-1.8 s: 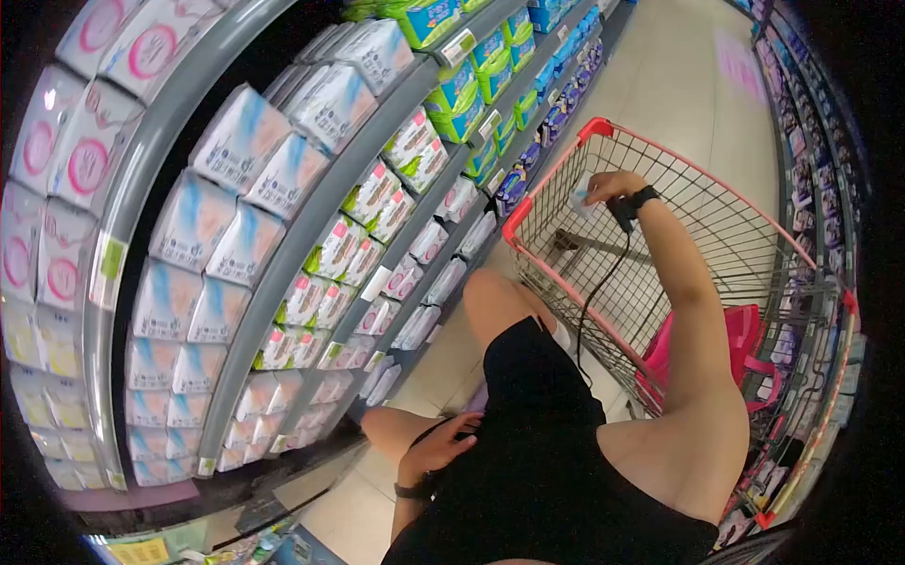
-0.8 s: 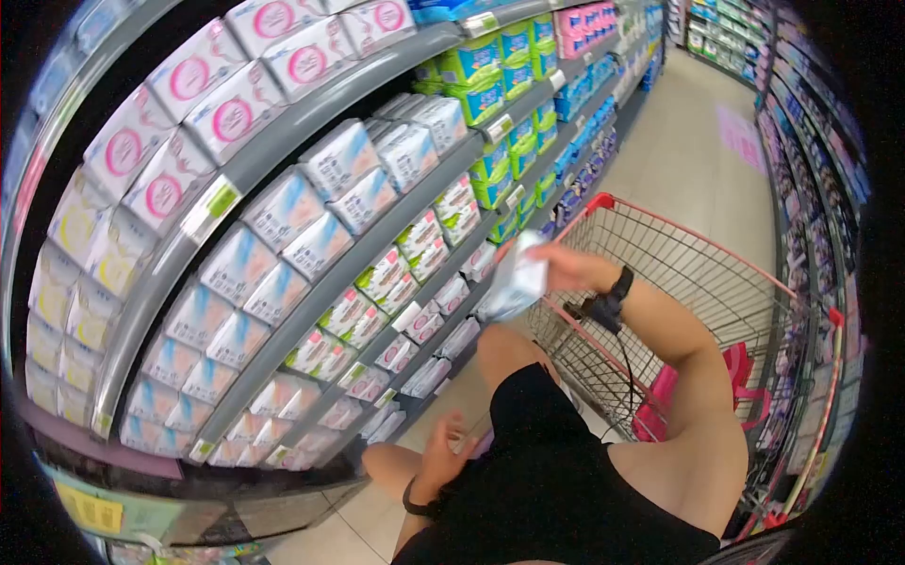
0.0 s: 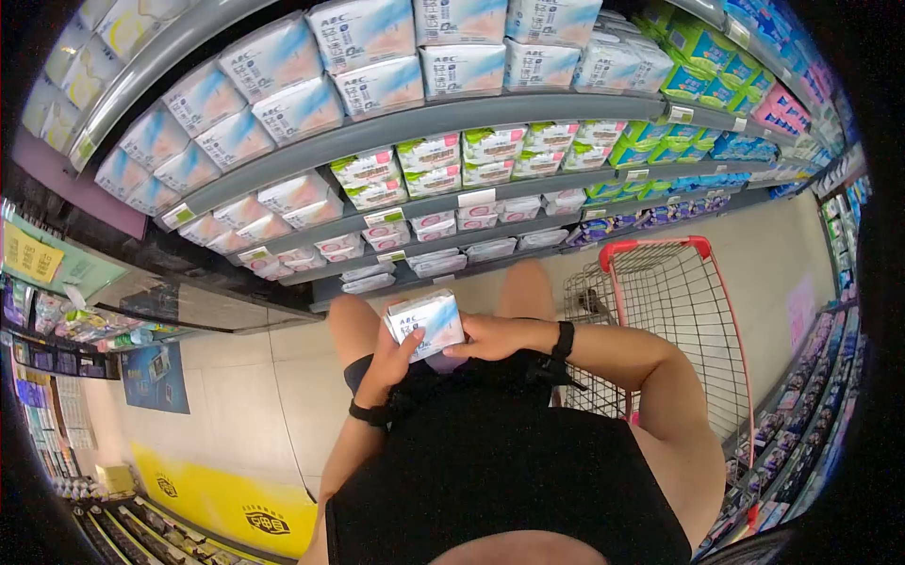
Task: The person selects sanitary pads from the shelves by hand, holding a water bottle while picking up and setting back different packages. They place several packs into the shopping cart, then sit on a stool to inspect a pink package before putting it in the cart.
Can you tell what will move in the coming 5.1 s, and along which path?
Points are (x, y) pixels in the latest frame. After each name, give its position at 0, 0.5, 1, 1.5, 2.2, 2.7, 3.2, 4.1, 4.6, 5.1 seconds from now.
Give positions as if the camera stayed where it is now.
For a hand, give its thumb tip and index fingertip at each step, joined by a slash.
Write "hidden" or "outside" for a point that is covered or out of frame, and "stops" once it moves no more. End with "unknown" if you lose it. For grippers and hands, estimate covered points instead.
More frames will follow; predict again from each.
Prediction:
white and blue ABC sanitary pad pack: (426, 325) (444, 287) (458, 304) (676, 70) (632, 26) (626, 27) (624, 26) (618, 25) stops
left hand: (419, 328)/(409, 303) (448, 309)/(428, 279) (452, 353)/(443, 305) (438, 380)/(447, 348) (404, 385)/(402, 360) stops
right hand: (445, 354)/(433, 327) (456, 313)/(470, 252) (460, 340)/(448, 282) (646, 76)/(685, 52) (615, 27)/(651, 5) (612, 24)/(651, 4) (606, 17)/(633, 2) (603, 11)/outside (607, 3)/outside (588, 11)/outside

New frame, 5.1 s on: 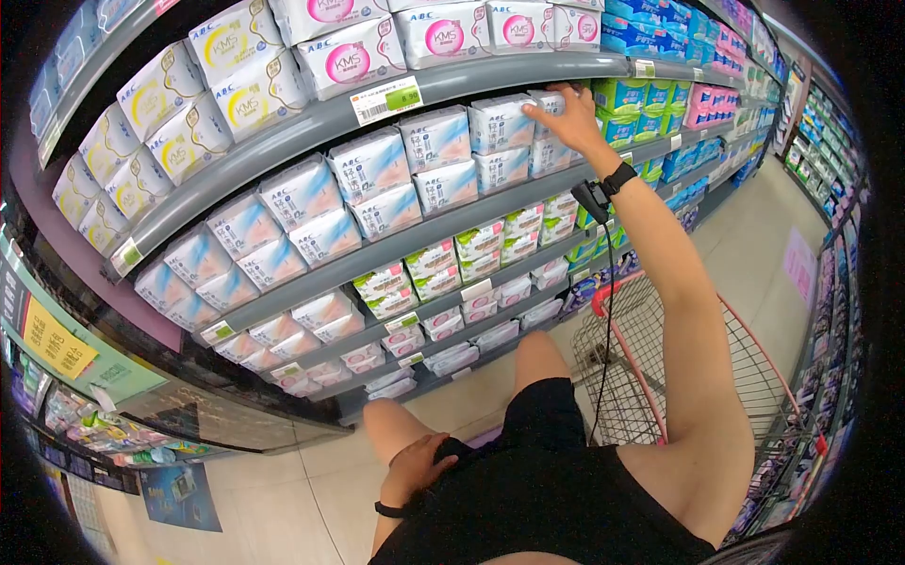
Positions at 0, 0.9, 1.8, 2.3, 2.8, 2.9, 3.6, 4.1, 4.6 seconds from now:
white and blue ABC sanitary pad pack: (549, 112) (548, 113) (551, 112) (553, 110) (577, 105) (578, 105) (578, 103) (590, 101) (590, 101)
right hand: (525, 112)/(553, 85) (528, 116)/(554, 88) (540, 109)/(554, 87) (544, 107)/(557, 84) (569, 99)/(581, 81) (570, 102)/(583, 82) (571, 108)/(584, 78) (510, 126)/(507, 88) (491, 137)/(481, 100)

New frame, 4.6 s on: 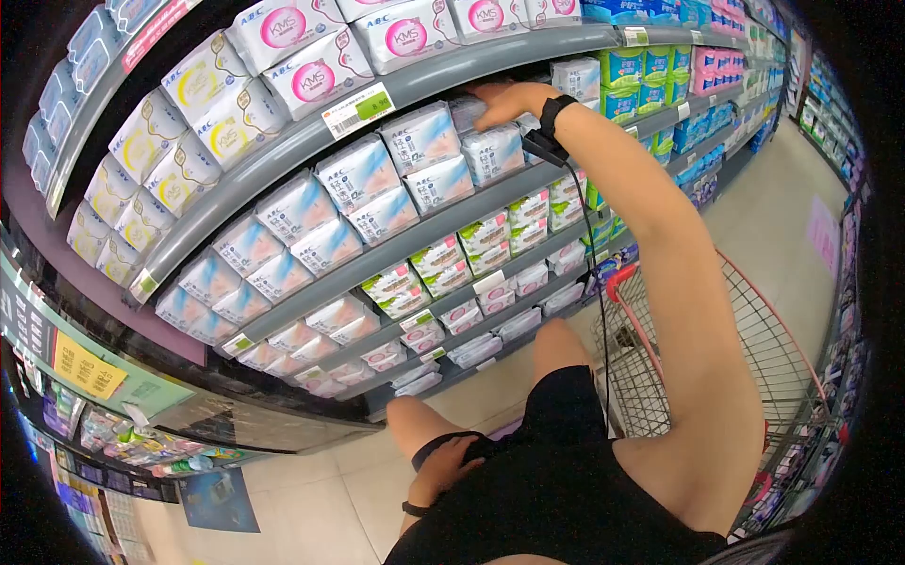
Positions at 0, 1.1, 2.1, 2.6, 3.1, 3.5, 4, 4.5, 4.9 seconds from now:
white and blue ABC sanitary pad pack: (470, 112) (486, 109) (476, 114) (477, 109) (480, 112) (493, 102) (490, 111) stops
right hand: (480, 128)/(467, 91) (508, 123)/(486, 80) (493, 119)/(468, 86) (495, 122)/(479, 76) (496, 116)/(480, 79) (511, 96)/(500, 69) (510, 102)/(489, 79) (507, 107)/(490, 75) (564, 88)/(568, 61)

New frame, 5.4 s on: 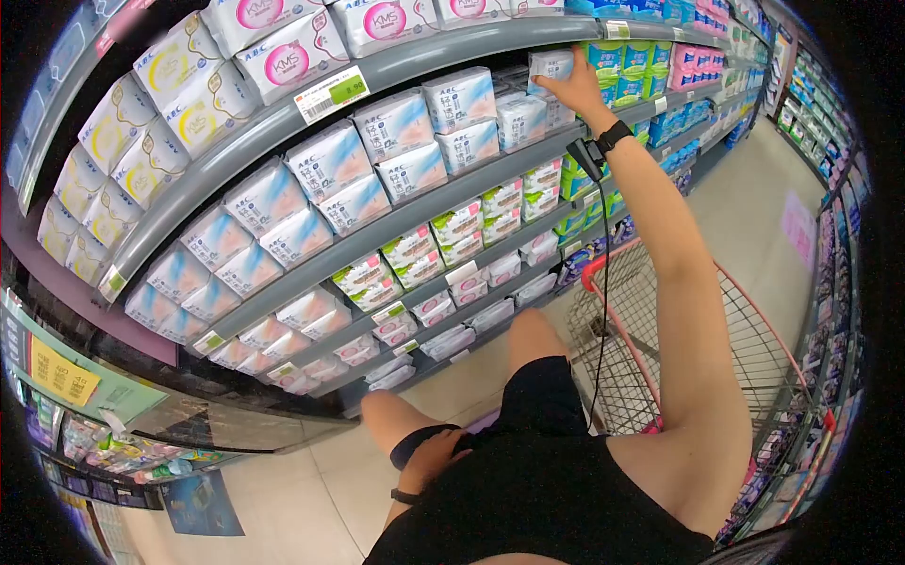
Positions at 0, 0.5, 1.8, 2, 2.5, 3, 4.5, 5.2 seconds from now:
white and blue ABC sanitary pad pack: (550, 72) (534, 76) (521, 83) stops
left hand: (469, 450)/(464, 431) (470, 450)/(465, 431) (468, 450)/(465, 432) (467, 451)/(464, 434) (465, 453)/(464, 437) (489, 422)/(491, 406) (471, 434)/(469, 419) (481, 438)/(477, 427)
right hand: (535, 79)/(575, 46) (521, 84)/(557, 48) (515, 98)/(552, 56) (517, 95)/(551, 52) (604, 129)/(635, 115) (698, 220)/(697, 219) (505, 96)/(538, 53) (657, 179)/(657, 178)

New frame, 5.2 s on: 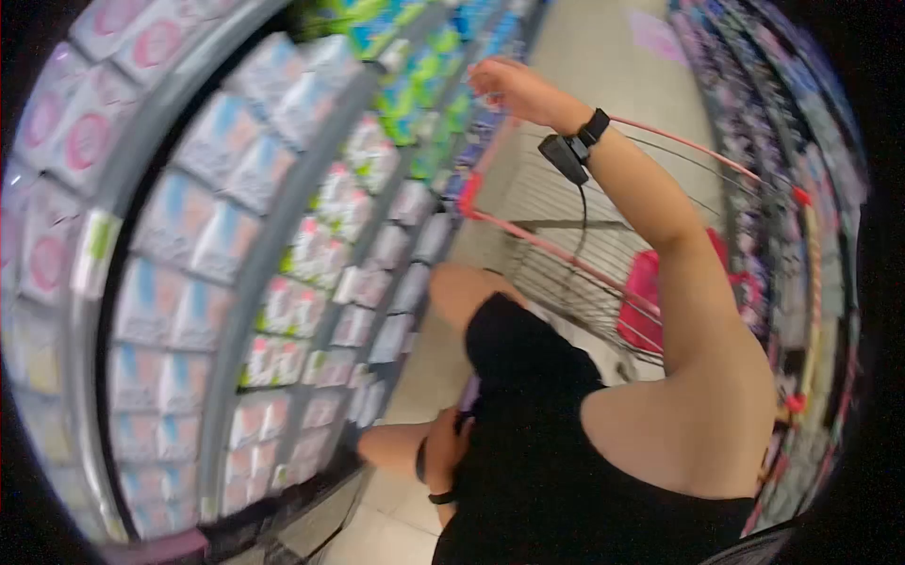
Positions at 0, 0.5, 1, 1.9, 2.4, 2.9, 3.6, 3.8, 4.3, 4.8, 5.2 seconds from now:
clear water bottle with purple label: (643, 222) (644, 224) (632, 216) (574, 183) (418, 431) (423, 400) (434, 402) (437, 414) (340, 488) outside outside
purple bottle cap: hidden hidden hidden (602, 129) (426, 385) (411, 367) (432, 378) (428, 386) (418, 366) stops
left hand: (474, 421)/(464, 412) (478, 403)/(471, 387) (477, 393)/(462, 379) (437, 405)/(428, 391) (453, 407)/(404, 400) (447, 388)/(404, 378) (458, 419)/(425, 376) (459, 430)/(422, 390) (382, 491)/(298, 449) outside/(245, 547) unknown
right hand: (478, 71)/(478, 69) (663, 227)/(664, 230) (621, 230)/(617, 205) (591, 148)/(597, 129) (430, 413)/(414, 380) (414, 387)/(424, 352) (449, 374)/(417, 383) (445, 378)/(413, 388) (434, 373)/(405, 366) (433, 370)/(405, 361) (436, 373)/(408, 368)

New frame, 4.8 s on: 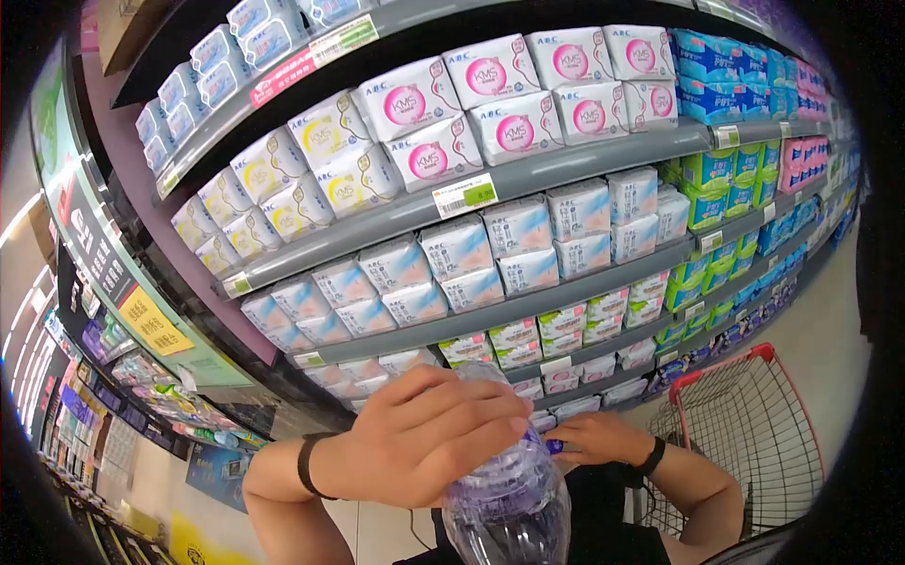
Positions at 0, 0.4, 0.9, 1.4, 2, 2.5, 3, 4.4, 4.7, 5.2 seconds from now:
clear water bottle with purple label: (498, 466) (412, 427) (355, 428) (347, 413) (327, 407) (303, 410) (297, 399) (265, 416) (269, 427) (331, 446)
left hand: (487, 455)/(515, 417) (424, 418)/(433, 422) (373, 419)/(359, 437) (367, 412)/(354, 426) (358, 412)/(328, 442) (347, 419)/(303, 466) (383, 409)/(269, 477) (380, 423)/(228, 502) (327, 434)/(251, 470) (351, 429)/(321, 428)
right hand: (556, 459)/(549, 439) (553, 463)/(543, 444) (546, 470)/(537, 450) (546, 470)/(538, 448) (545, 471)/(538, 449) (546, 471)/(537, 449) (546, 471)/(537, 450) (547, 470)/(538, 451) stops

